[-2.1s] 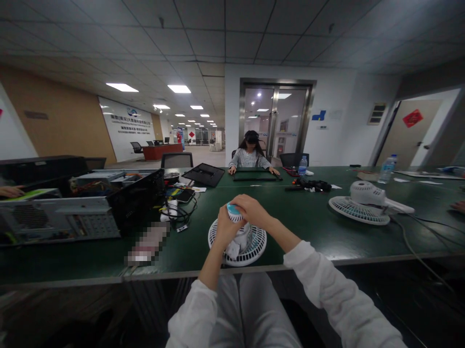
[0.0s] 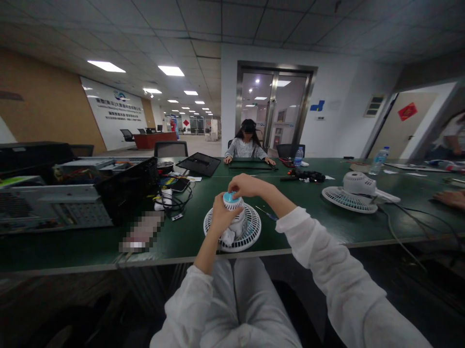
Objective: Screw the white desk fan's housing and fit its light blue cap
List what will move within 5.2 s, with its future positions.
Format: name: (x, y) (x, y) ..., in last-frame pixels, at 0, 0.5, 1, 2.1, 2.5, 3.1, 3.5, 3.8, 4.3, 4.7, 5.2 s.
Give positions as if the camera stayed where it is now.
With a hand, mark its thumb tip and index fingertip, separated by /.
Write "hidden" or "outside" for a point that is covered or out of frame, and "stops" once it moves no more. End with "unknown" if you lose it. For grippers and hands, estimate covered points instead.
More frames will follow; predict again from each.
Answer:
white desk fan: (233, 224) (233, 224) (237, 216) (258, 186) stops
light blue cap: (230, 197) (231, 199) (235, 194) (255, 175) (255, 177) (256, 176) stops
left hand: (240, 208)/(228, 194) (241, 208)/(229, 194) (243, 203)/(232, 190) (261, 186)/(249, 179) (261, 186)/(252, 178) (263, 183)/(255, 174) stops
right hand: (235, 198)/(230, 195) (226, 192)/(232, 192) (240, 189)/(237, 185) (258, 177)/(251, 175) (255, 179)/(253, 177) (255, 172)/(253, 172) (261, 174)/(253, 175) (259, 174)/(253, 173) (254, 176)/(255, 174) (253, 170)/(254, 176) (261, 173)/(252, 175)

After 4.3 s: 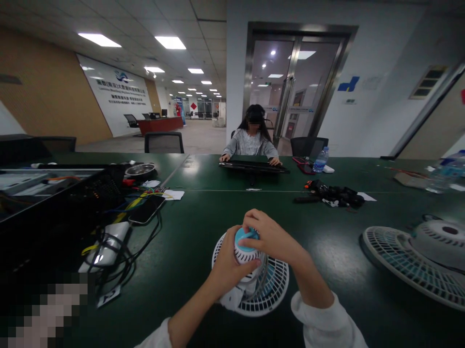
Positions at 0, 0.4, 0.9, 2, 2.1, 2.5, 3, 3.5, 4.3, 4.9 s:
white desk fan: (250, 272) (249, 273) (249, 272) (250, 272) (250, 272) (250, 273) (250, 271) (248, 270) (248, 274) (292, 261)
light blue cap: (246, 239) (247, 242) (248, 242) (248, 241) (249, 241) (245, 240) (250, 239) (247, 239) (253, 240) (324, 229)
left hand: (258, 260)/(246, 229) (259, 263)/(247, 229) (259, 262)/(248, 230) (259, 262)/(247, 229) (259, 263)/(248, 229) (260, 263)/(248, 229) (232, 234)/(231, 228) (221, 251)/(222, 253) (221, 256)/(219, 257) (267, 239)/(263, 238)
right hand: (242, 243)/(245, 237) (243, 226)/(246, 235) (257, 242)/(239, 244) (249, 243)/(246, 239) (248, 242)/(247, 238) (247, 231)/(245, 227) (254, 244)/(242, 238) (246, 243)/(242, 238) (251, 231)/(253, 237) (325, 222)/(323, 229)

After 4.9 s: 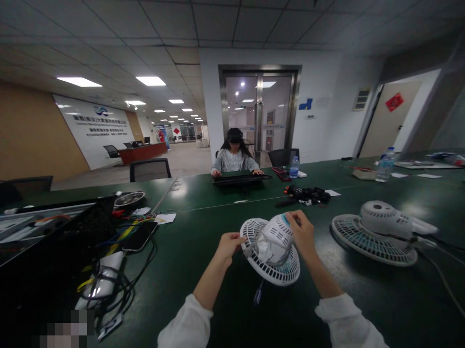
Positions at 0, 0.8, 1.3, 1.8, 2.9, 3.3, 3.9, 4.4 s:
white desk fan: (270, 249) (324, 244) (325, 249) (323, 239) (320, 232) (320, 229) (307, 216) (254, 227)
light blue cap: (288, 219) hidden hidden hidden hidden (338, 248) stops
left hand: (250, 236)/(248, 237) (338, 221)/(334, 219) (330, 218)/(328, 214) (331, 212)/(329, 208) (321, 206)/(317, 205) (318, 203)/(316, 203) (303, 192)/(301, 193) (248, 202)/(247, 203)

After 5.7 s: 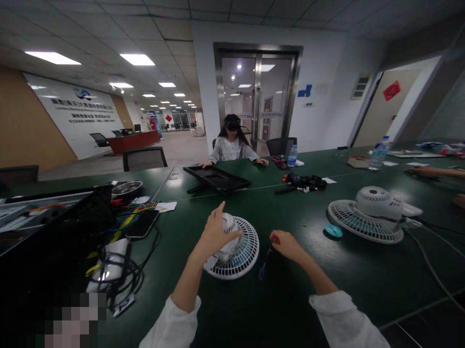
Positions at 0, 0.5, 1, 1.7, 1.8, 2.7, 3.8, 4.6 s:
white desk fan: (231, 246) (230, 240) (234, 239) stops
left hand: (236, 230)/(223, 204) (237, 228)/(223, 200) (236, 231)/(222, 204) (240, 229)/(234, 208) stops
right hand: (276, 242)/(270, 241) (275, 248)/(266, 247) (273, 240)/(267, 242) (237, 211)/(231, 214) (237, 213)/(231, 216) (235, 220)/(231, 224) (239, 219)/(235, 223) (266, 220)/(262, 220)

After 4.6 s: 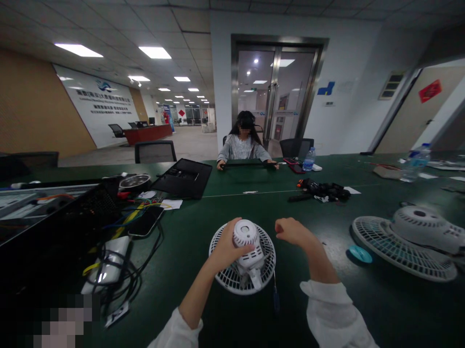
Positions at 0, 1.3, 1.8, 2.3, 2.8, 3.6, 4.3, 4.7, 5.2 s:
purple-handled screwdriver: (276, 294) (297, 212) (251, 206) (251, 209) (251, 211) (255, 213) stops
right hand: (280, 235)/(276, 234) (295, 214)/(308, 190) (252, 208)/(251, 191) (251, 210)/(249, 193) (252, 213)/(245, 194) (254, 213)/(246, 191) (253, 213)/(246, 194) stops

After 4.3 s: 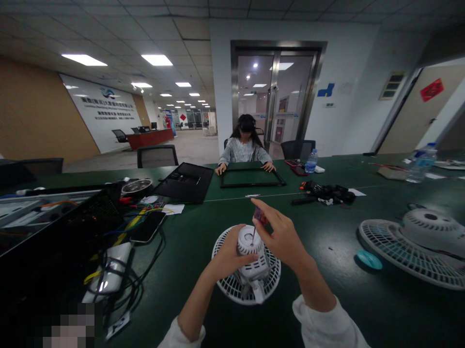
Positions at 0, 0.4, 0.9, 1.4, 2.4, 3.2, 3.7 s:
purple-handled screwdriver: (258, 220) (258, 222) (258, 222) (258, 222) (250, 229) (251, 224) (259, 217)
right hand: (257, 220)/(249, 199) (257, 221)/(247, 200) (257, 222)/(247, 201) (257, 222)/(247, 202) (250, 232)/(235, 215) (252, 227)/(240, 208) (257, 215)/(251, 202)

